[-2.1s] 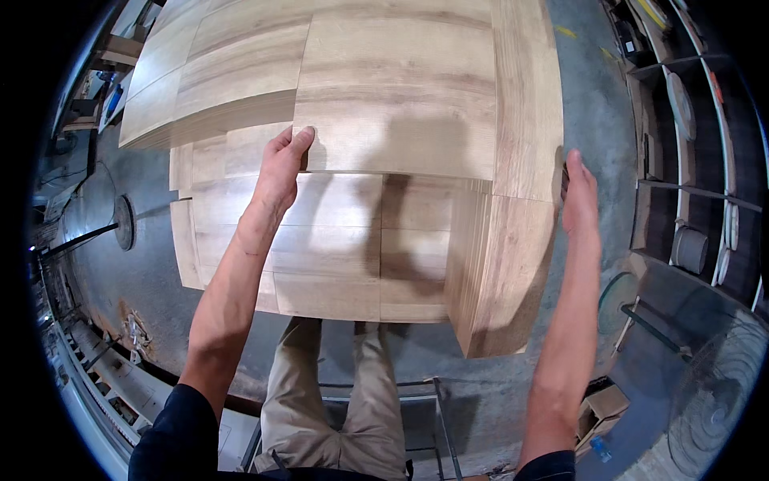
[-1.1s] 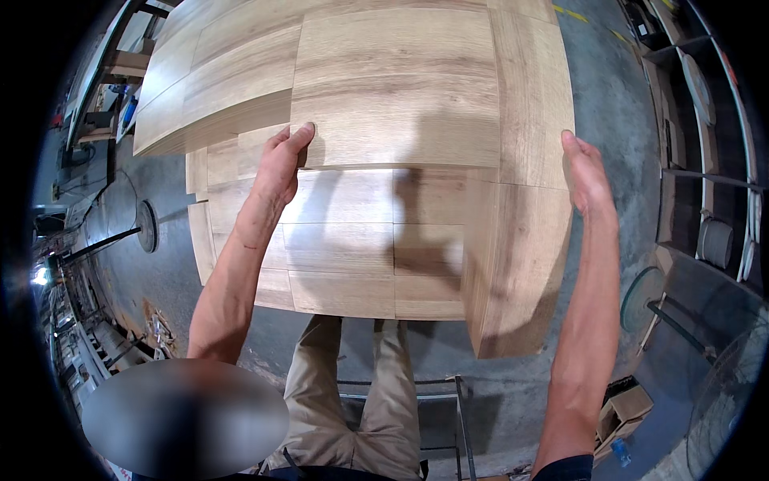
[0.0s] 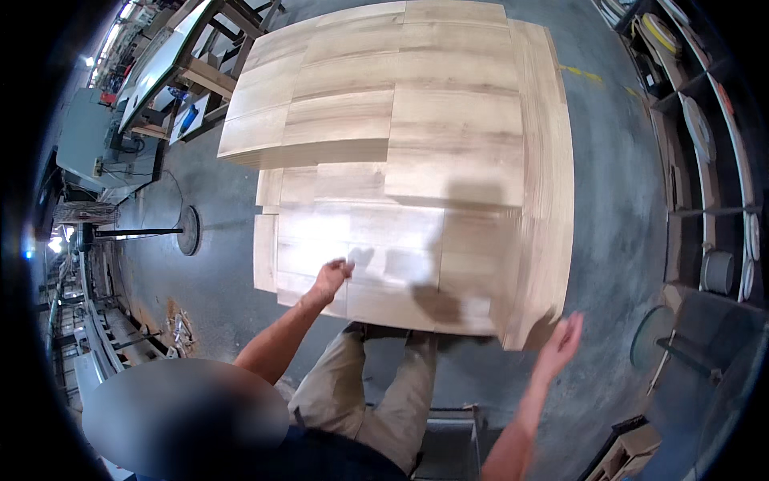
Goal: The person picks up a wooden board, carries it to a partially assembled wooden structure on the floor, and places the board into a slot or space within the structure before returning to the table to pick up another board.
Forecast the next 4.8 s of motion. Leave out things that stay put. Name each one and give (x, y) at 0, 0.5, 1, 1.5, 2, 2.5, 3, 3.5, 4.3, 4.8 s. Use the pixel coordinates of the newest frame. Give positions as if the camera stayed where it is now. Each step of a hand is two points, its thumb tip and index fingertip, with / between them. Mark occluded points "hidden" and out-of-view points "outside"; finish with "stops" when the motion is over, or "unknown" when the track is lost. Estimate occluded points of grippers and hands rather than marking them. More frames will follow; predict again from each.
left hand: (352, 265)/(349, 266) (342, 306)/(339, 310) (374, 401)/(370, 398) outside outside outside outside unknown
right hand: (564, 323)/(575, 314) (349, 468)/(353, 462) outside/(286, 480) outside outside outside outside outside outside outside

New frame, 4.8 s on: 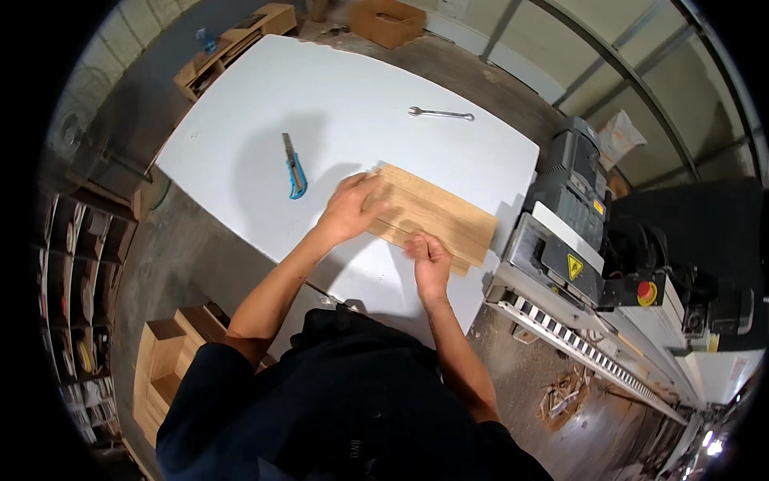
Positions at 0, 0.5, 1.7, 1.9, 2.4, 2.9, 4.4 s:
light wooden board: hidden hidden (545, 261) (535, 252) (472, 243) (423, 223) (415, 229)
left hand: (386, 207)/(380, 178) (377, 218)/(361, 187) (363, 239)/(366, 198) (377, 235)/(373, 195) (419, 240)/(422, 229) (364, 207)/(364, 189) (367, 210)/(366, 201)
right hand: (414, 239)/(412, 236) (446, 278)/(480, 255) (449, 275)/(477, 255) (508, 260)/(496, 258) (464, 263)/(459, 264) (438, 260)/(428, 261) (469, 262)/(467, 257)

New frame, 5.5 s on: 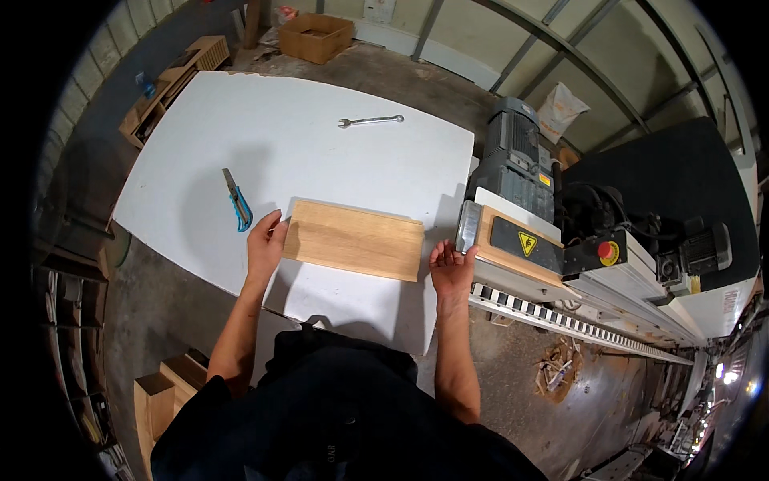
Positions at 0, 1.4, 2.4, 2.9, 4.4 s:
light wooden board: (511, 251) (359, 240) (359, 239) (359, 240) hidden
left hand: (284, 225)/(280, 213) (304, 233)/(301, 223) (305, 232)/(307, 227) (305, 232)/(308, 227) (290, 240)/(292, 234)
right hand: (478, 246)/(453, 246) (418, 266)/(428, 261) (419, 254)/(414, 257) (420, 254)/(413, 263) (435, 255)/(424, 257)

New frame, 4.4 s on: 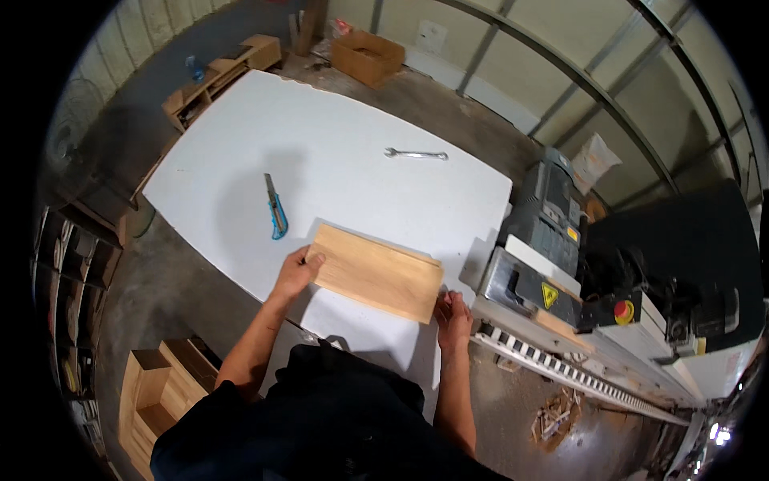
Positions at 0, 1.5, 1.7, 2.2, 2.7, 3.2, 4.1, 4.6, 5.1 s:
stack of light wooden boards: (377, 272) (377, 272) (375, 274) (377, 274) (377, 259) (374, 259) (376, 274) (278, 370) (229, 445)
light wooden board: (561, 329) (386, 272) (379, 270) (380, 272) hidden hidden hidden hidden hidden
left hand: (322, 257)/(324, 250) (336, 260)/(339, 248) (325, 247)/(314, 235) (339, 255)/(336, 242) (328, 269)/(315, 223) (319, 269)/(311, 219) (326, 292)/(319, 244) (267, 410)/(230, 385) (247, 467)/(245, 462)
right hand: (459, 293)/(447, 294) (462, 313)/(454, 310) (446, 298)/(447, 299) (426, 277)/(435, 274) (420, 293)/(455, 260) (418, 299)/(445, 266) (436, 305)/(441, 294) (341, 334)/(339, 306) (217, 413)/(213, 401)

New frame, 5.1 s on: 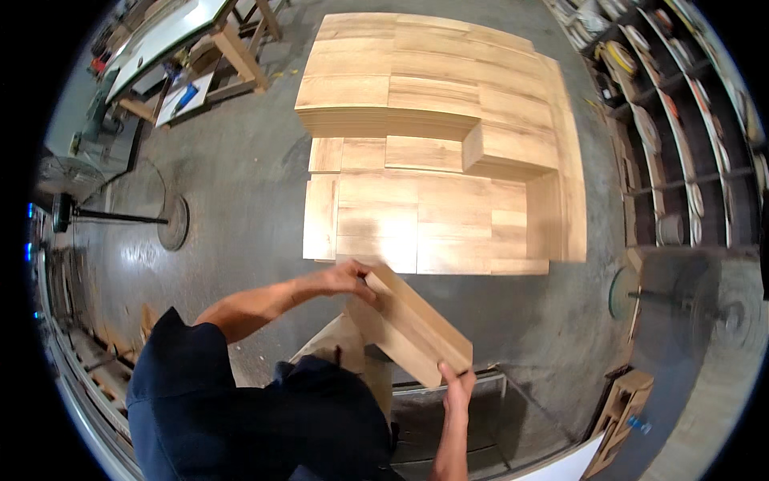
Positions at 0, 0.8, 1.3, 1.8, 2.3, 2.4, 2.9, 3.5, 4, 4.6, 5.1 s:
stack of light wooden boards: (411, 325) (405, 151) (425, 144) (431, 140) (431, 142) (431, 141) (438, 142) stops
left hand: (374, 299)/(382, 282) (372, 145)/(368, 150) (389, 135)/(382, 142) (398, 128)/(391, 136) (390, 130)/(389, 138) (388, 131)/(388, 139) (381, 135)/(381, 139) (382, 133)/(383, 138) (358, 141)/(369, 154) (410, 235)/(407, 233) (400, 347)/(395, 347)
right hand: (443, 365)/(456, 353) (445, 155)/(449, 160) (463, 160)/(459, 165) (470, 155)/(462, 158) (455, 154)/(453, 159) (455, 153)/(454, 157) (458, 201)/(455, 200) (495, 178)/(474, 177) (486, 334)/(473, 332) (372, 411)/(365, 407) (333, 470)/(338, 472)

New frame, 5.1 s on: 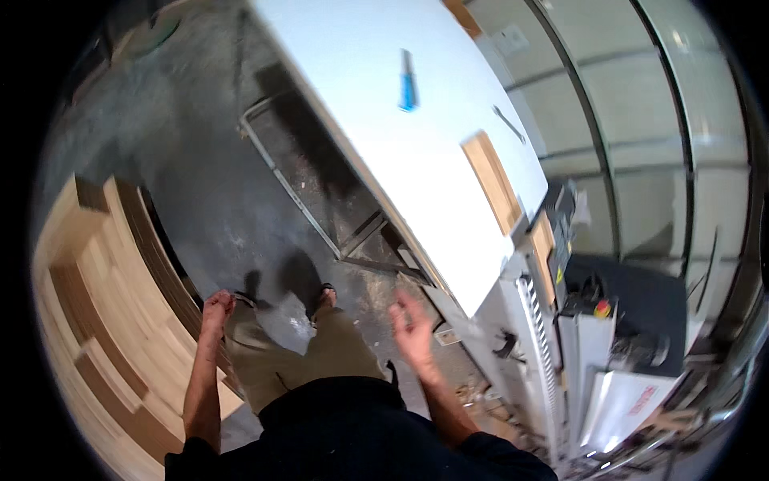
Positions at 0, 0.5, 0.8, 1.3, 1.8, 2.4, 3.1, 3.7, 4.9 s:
light wooden board: (493, 183) (500, 180) (487, 181) (475, 206) (452, 173) hidden hidden hidden hidden
light wooden board: (543, 257) (543, 257) (543, 257) (550, 255) (518, 225) (480, 207) (478, 206) (473, 189) hidden
light wooden board: hidden hidden hidden hidden hidden (552, 293) (552, 293) (533, 242) (481, 205)
left hand: (229, 291)/(232, 296) (335, 301)/(329, 290) (372, 279)/(364, 266) (441, 213)/(449, 189) (471, 202)/(471, 196) (417, 193)/(436, 161) (416, 185)/(433, 162) (496, 230)/(493, 218) (417, 188)/(430, 161)
right hand: (394, 306)/(400, 290) (480, 200)/(499, 194) (467, 194)/(489, 186) (517, 241)/(508, 235) (482, 240)/(481, 236) (467, 268)/(481, 263) (473, 261)/(481, 257) (502, 237)/(498, 233) (472, 262)/(480, 257)

